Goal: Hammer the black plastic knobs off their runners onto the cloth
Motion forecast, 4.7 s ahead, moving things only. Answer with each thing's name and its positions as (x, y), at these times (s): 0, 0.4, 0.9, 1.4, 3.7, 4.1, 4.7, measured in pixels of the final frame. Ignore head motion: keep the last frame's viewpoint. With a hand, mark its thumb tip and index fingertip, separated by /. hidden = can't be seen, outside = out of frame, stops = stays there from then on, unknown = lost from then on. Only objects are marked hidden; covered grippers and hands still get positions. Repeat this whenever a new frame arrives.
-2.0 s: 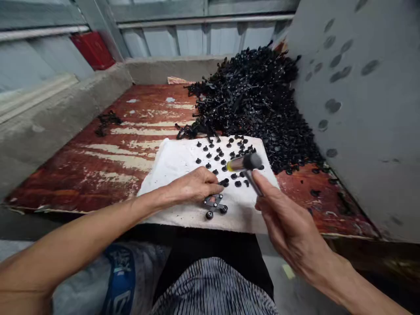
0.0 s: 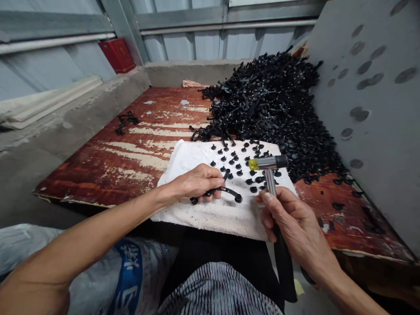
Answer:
small mallet with yellow and black tips: (274, 201) (277, 203) (277, 201) (277, 199) hidden (294, 168) (295, 178)
black plastic branched runner: hidden hidden hidden hidden (201, 133) (195, 118) (198, 165)
left hand: (226, 183)/(222, 190) (228, 181)/(224, 187) (228, 181)/(223, 187) (230, 181)/(222, 187) (200, 132)/(205, 128) (193, 116)/(194, 113) (207, 159)/(203, 165)

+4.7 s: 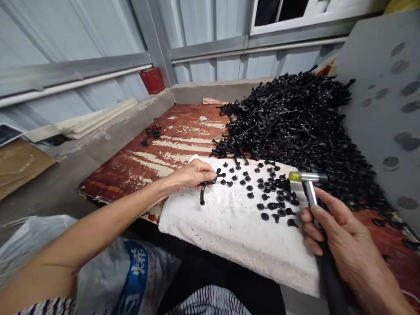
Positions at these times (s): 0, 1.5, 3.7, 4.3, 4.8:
small mallet with yellow and black tips: (314, 212) (312, 208) (234, 181) (265, 193) (245, 191)
black plastic branched runner: (208, 182) (208, 185) (208, 185) (203, 190) (203, 197)
left hand: (217, 177)/(213, 182) (215, 178)/(213, 184) (215, 182)/(210, 187) (213, 184)/(207, 191) (215, 191)/(206, 198)
right hand: (305, 202)/(308, 188) (302, 205)/(307, 187) (244, 197)/(234, 174) (265, 206)/(259, 188) (249, 200)/(247, 200)

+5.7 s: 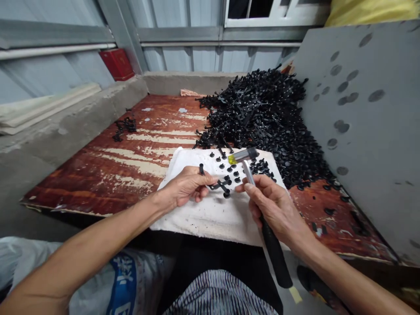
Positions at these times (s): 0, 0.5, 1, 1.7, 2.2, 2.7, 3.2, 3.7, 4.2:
small mallet with yellow and black tips: (253, 190) (278, 203) (277, 201) (253, 179) (250, 170) (244, 177) (291, 197) stops
black plastic branched runner: (216, 183) (217, 174) (218, 174) (218, 173) (217, 173) (219, 175) (228, 185) (232, 191) (232, 191)
left hand: (221, 179)/(213, 182) (219, 171)/(214, 172) (219, 171)/(215, 171) (221, 170)/(214, 168) (221, 171)/(213, 168) (221, 170)/(214, 171) (230, 177)/(227, 181) (239, 181)/(231, 188) (238, 181)/(230, 188)
right hand: (242, 182)/(242, 188) (270, 193)/(267, 196) (268, 194)/(266, 196) (261, 190)/(246, 168) (260, 190)/(244, 165) (253, 193)/(243, 168) (289, 189)/(284, 174) (291, 191)/(284, 174) (292, 192)/(284, 174)

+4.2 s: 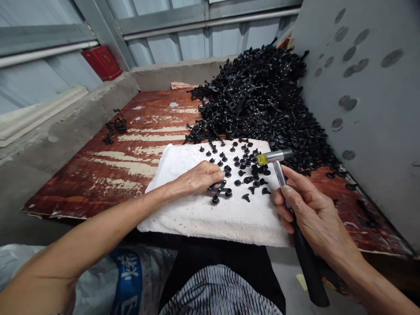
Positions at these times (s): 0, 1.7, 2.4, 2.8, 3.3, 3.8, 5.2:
small mallet with yellow and black tips: (284, 191) (249, 176) (263, 191) (283, 198) (286, 197) (284, 197) (295, 177)
black plastic branched runner: (219, 188) (216, 188) (228, 186) (228, 194) (230, 193) (230, 194) hidden
right hand: (282, 185)/(277, 165) (255, 183)/(239, 163) (247, 184)/(252, 188) (271, 193)/(272, 200) (276, 192)/(276, 199) (275, 192)/(275, 198) (290, 176)/(291, 157)

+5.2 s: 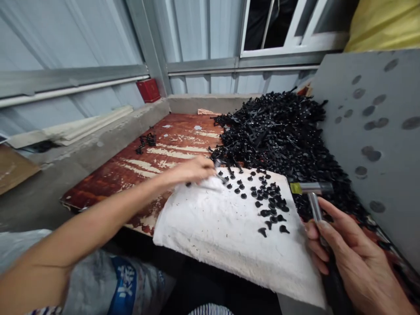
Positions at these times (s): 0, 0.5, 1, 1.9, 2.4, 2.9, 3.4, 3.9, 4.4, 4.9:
small mallet with yellow and black tips: (319, 221) (316, 220) (314, 219) (349, 233) (327, 247) (301, 251) (293, 252) (274, 211) (263, 201) (266, 204)
black plastic branched runner: hidden hidden (228, 146) (283, 204) (274, 221) (253, 225) (228, 230) (227, 227) stops

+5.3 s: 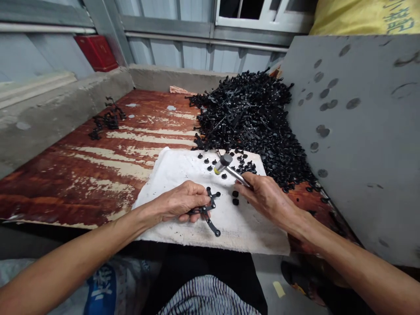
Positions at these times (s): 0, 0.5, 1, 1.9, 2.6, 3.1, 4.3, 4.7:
small mallet with yellow and black tips: (241, 179) (259, 186) (274, 198) (285, 207) (284, 207) (284, 207) (275, 206) (274, 199)
black plastic branched runner: (207, 208) (208, 208) (215, 203) (226, 201) stops
left hand: (220, 201)/(209, 208) (216, 200)/(209, 209) (223, 196)/(217, 204) (238, 195)/(229, 204) (232, 195)/(232, 204) (233, 195)/(232, 206) (230, 194)/(231, 203) (229, 195)/(230, 204)
right hand: (240, 185)/(249, 193) (261, 193)/(253, 188) (273, 202)/(267, 196) (286, 207)/(276, 200) (286, 208)/(275, 201) (285, 209)/(274, 200) (276, 213)/(266, 193) (278, 210)/(264, 183)

